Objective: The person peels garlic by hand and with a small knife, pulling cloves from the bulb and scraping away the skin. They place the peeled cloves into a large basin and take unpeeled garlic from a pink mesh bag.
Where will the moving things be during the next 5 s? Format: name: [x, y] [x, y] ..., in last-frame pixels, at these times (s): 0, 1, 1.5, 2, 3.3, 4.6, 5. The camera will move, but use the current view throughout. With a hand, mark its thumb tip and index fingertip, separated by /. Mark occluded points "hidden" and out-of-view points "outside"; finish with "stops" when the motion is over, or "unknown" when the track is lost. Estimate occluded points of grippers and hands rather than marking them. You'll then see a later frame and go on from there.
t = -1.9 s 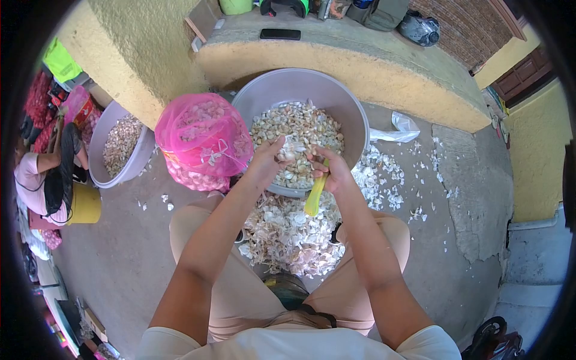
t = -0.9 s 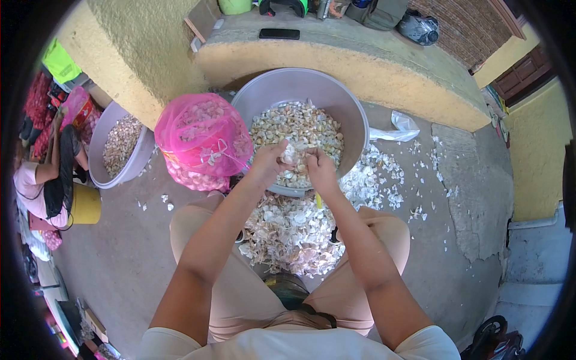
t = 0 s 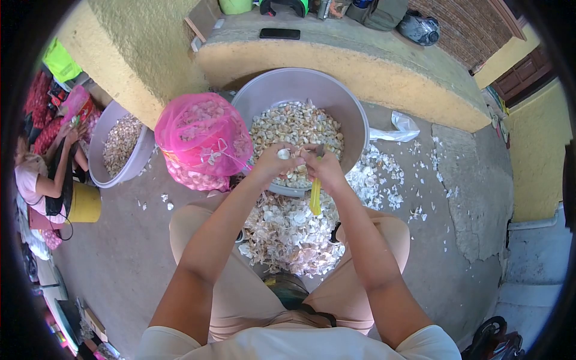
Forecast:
left hand: [302, 160]/[296, 155] [295, 153]/[296, 159] [296, 151]/[300, 157] [299, 153]/[298, 144] [291, 145]/[291, 142] stops

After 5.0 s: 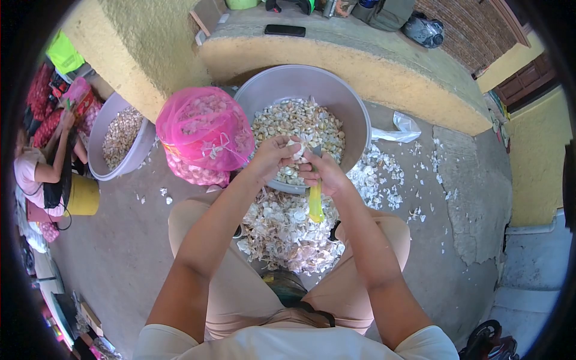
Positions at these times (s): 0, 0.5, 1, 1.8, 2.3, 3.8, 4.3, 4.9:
small yellow-handled knife: [315, 191] [319, 188] [322, 187] [326, 197] [326, 197] [322, 187] stops
left hand: [297, 145]/[298, 141] [289, 135]/[291, 139] [283, 132]/[287, 136] [296, 144]/[295, 146] [299, 151]/[296, 145] [297, 152]/[298, 149] [300, 152]/[298, 146] [302, 149]/[300, 155]
right hand: [305, 153]/[306, 157] [304, 155]/[305, 151] [308, 157]/[311, 153] [294, 158]/[305, 145] [296, 161]/[306, 144] [307, 155]/[304, 145] [312, 147]/[311, 148] [303, 156]/[307, 152]

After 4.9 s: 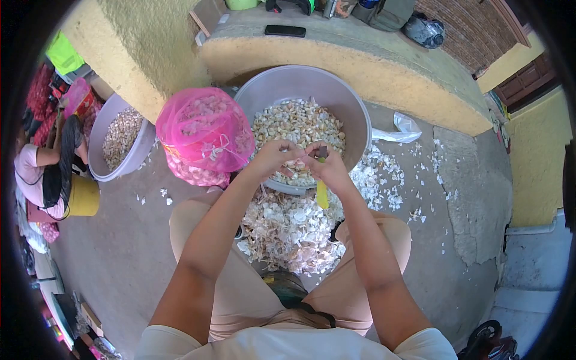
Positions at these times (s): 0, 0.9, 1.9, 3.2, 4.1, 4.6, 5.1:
small yellow-handled knife: [321, 186] [324, 184] [321, 184] [334, 193] hidden hidden [330, 183]
left hand: [302, 150]/[300, 156] [303, 146]/[304, 152] [309, 151]/[303, 147] [294, 139]/[295, 143] [286, 132]/[291, 128] [299, 141]/[300, 144] [288, 133]/[294, 140]
right hand: [304, 158]/[307, 153] [309, 154]/[314, 149] [314, 146]/[308, 144] [313, 144]/[322, 140] [306, 183]/[307, 180] [299, 156]/[306, 150] [324, 140]/[324, 138]

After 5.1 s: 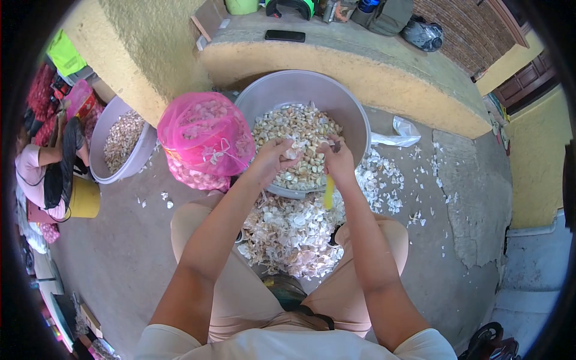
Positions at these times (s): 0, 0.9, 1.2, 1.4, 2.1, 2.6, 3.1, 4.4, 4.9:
small yellow-handled knife: [329, 186] [320, 187] [316, 187] [323, 186] [310, 160] [317, 185] [328, 199] [314, 188] [311, 193]
left hand: [288, 137]/[293, 144] [294, 143]/[299, 151] [289, 138]/[291, 142] [289, 141]/[290, 144] [297, 146]/[300, 153] stops
right hand: [323, 144]/[323, 142] [305, 154]/[306, 154] [317, 147]/[309, 151] [318, 142]/[317, 141] [297, 160]/[304, 153] [319, 144]/[314, 146] [298, 155]/[310, 140] [330, 142]/[316, 147] [302, 145]/[300, 155]

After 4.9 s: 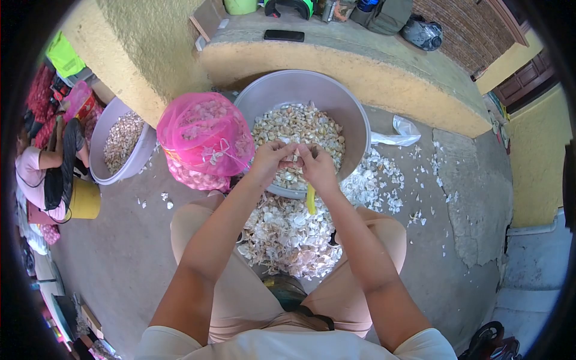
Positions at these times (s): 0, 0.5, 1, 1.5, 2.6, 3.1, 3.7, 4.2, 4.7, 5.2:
small yellow-handled knife: [311, 193] [306, 193] [314, 186] [314, 189] [323, 189] [319, 189] [312, 189] [316, 187] [312, 176] [307, 177]
garlic bulb: [294, 152] [293, 153] [285, 141] [286, 133] [295, 163] [301, 154] [305, 157] [302, 155] [295, 157] hidden
left hand: [293, 145]/[290, 152] [292, 142]/[293, 148] [292, 141]/[286, 129] [277, 129]/[281, 129] [303, 177]/[305, 171] [302, 156]/[300, 155] [305, 157]/[304, 157] [303, 152]/[304, 153] [299, 156]/[299, 158] [275, 143]/[283, 144]
right hand: [302, 144]/[300, 155] [313, 143]/[308, 152] [307, 148]/[308, 143] [307, 150]/[306, 147] [313, 152]/[315, 148] [305, 157]/[303, 150] [310, 147]/[308, 150] [308, 147]/[305, 149] [337, 136]/[329, 133] [306, 140]/[309, 133]

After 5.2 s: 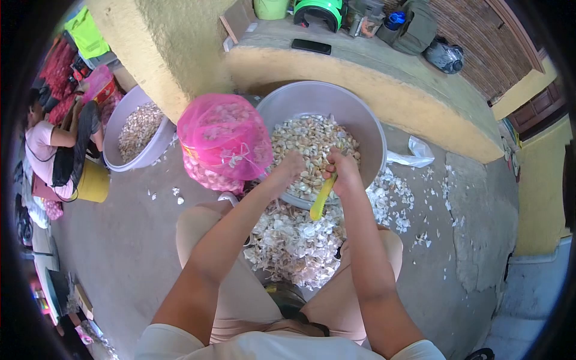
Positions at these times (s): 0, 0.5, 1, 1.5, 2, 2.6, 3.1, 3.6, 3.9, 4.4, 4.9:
small yellow-handled knife: [325, 191] [331, 195] [329, 177] [328, 177] [328, 179] [326, 180] [328, 181] [333, 178] [338, 184] [343, 203] [353, 233]
garlic bulb: hidden hidden hidden hidden hidden hidden hidden hidden [219, 145] [308, 191] [336, 206]
left hand: [297, 154]/[304, 155] [219, 143]/[218, 140] [214, 145]/[211, 143] [214, 139]/[209, 134] [216, 126]/[211, 116] [230, 123]/[222, 106] [229, 124]/[221, 111] [227, 124]/[220, 119] [222, 132]/[225, 138] [305, 168]/[317, 193] [334, 196]/[328, 200]
right hand: [328, 155]/[331, 147] [328, 154]/[322, 152] [319, 176]/[322, 159] [321, 181]/[322, 163] [322, 182]/[323, 165] [319, 184]/[321, 167] [320, 186]/[323, 168] [326, 181]/[328, 165] [330, 187]/[334, 171] [321, 203]/[328, 178] [335, 216]/[344, 200]

